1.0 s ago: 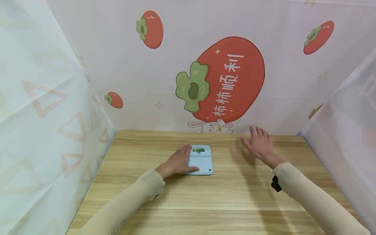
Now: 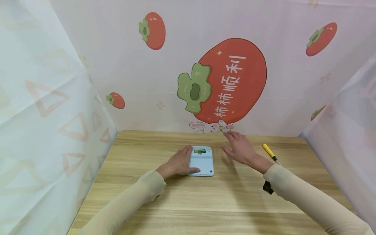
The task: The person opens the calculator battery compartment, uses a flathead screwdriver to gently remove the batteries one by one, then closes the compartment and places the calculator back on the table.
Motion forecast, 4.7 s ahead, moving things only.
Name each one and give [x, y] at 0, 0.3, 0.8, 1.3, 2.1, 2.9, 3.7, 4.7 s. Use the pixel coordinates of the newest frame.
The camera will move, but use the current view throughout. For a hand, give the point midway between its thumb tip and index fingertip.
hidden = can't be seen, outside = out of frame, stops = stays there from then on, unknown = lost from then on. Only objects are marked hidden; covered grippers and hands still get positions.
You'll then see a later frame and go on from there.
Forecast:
right hand: [221, 140] [215, 141] [208, 144] [203, 148] [197, 152] stops

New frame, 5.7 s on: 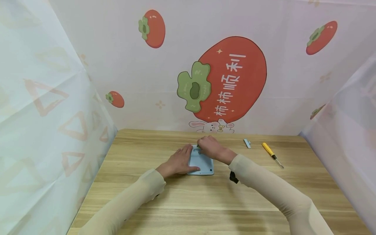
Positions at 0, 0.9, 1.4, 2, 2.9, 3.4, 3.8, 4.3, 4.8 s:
green and gold battery: [199, 146] [207, 143] [215, 144] [224, 144] [234, 147] [242, 148] [248, 148] [257, 148] [262, 149]
right hand: [197, 149] [205, 149] [214, 149] [222, 148] [230, 148] [237, 150] [244, 150] [254, 151] [261, 153]

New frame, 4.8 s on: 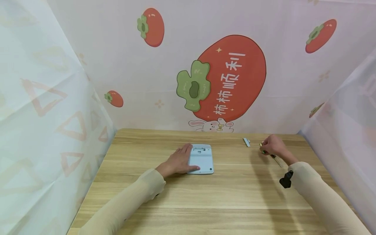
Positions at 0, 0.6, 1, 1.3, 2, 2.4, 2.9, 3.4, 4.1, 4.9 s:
right hand: [261, 152] [263, 155] [263, 155] [263, 156] [263, 156] [263, 156] [262, 153] [260, 154] [260, 153] [252, 145]

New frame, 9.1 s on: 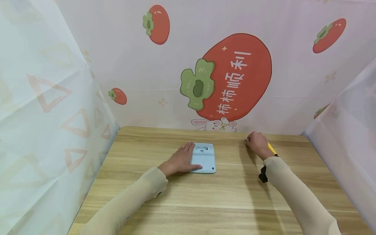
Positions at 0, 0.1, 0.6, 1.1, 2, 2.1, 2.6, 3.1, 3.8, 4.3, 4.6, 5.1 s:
light blue battery cover: [247, 140] [247, 140] [247, 140] [246, 141] [243, 143] [242, 143] [237, 142] [232, 143] [225, 143] [218, 144] [215, 145] [208, 145]
right hand: [245, 143] [245, 143] [246, 144] [245, 142] [240, 140] [239, 140] [234, 140] [228, 141] [221, 141] [214, 143] [211, 144] [203, 146]

